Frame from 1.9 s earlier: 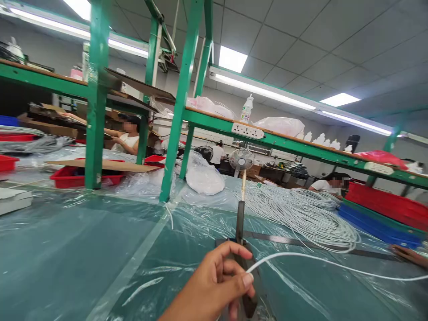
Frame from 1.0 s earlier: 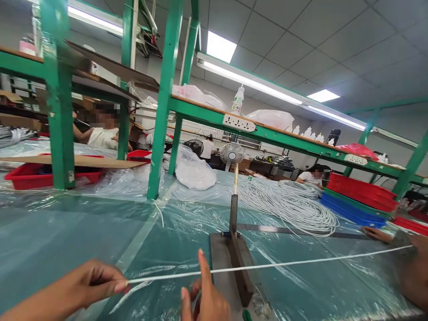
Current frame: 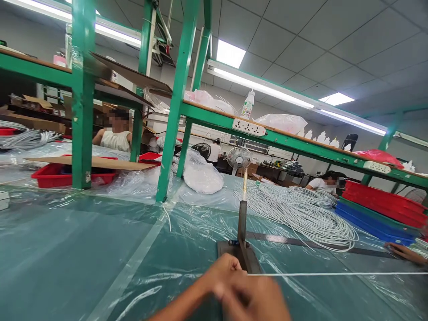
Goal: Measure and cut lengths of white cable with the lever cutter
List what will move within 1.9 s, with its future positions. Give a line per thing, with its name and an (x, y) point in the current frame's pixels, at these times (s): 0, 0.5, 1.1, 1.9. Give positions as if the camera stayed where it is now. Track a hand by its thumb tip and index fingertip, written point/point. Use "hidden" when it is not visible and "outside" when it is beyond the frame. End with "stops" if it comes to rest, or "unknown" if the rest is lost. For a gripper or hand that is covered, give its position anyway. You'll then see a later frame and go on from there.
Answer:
white cable: (274, 275) (271, 277) (268, 279) (295, 282)
cutter lever with wooden handle: (245, 186) (243, 188) (287, 214) (297, 303)
left hand: (252, 275)/(240, 278) (243, 283)/(235, 282) (245, 279)/(235, 280) (247, 280)/(240, 279)
right hand: (217, 283)/(214, 292) (242, 171)/(243, 176) (286, 198)/(290, 202) outside

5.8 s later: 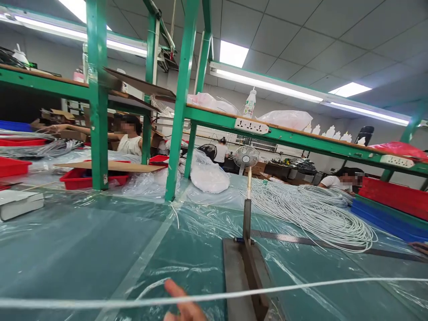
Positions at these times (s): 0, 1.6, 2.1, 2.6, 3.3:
white cable: hidden (268, 272) (274, 265) (273, 269) (261, 270)

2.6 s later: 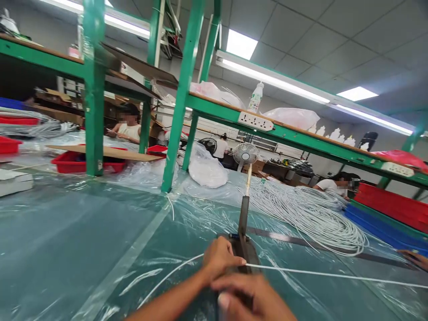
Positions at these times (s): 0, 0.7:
white cable: (267, 267) (256, 268)
right hand: (226, 279)/(216, 275) (250, 171)/(245, 180)

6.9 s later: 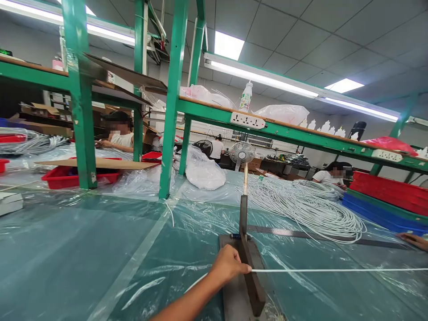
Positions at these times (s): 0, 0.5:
right hand: (172, 271)/(166, 287) (243, 221)/(242, 235)

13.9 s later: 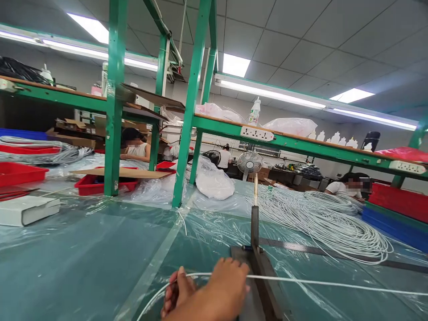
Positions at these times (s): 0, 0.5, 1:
white cable: (264, 277) (275, 282) (278, 284)
left hand: (242, 286)/(246, 279) (258, 277)/(250, 279) (264, 282)/(248, 278)
right hand: (186, 262)/(172, 281) (248, 210)/(248, 219) unknown

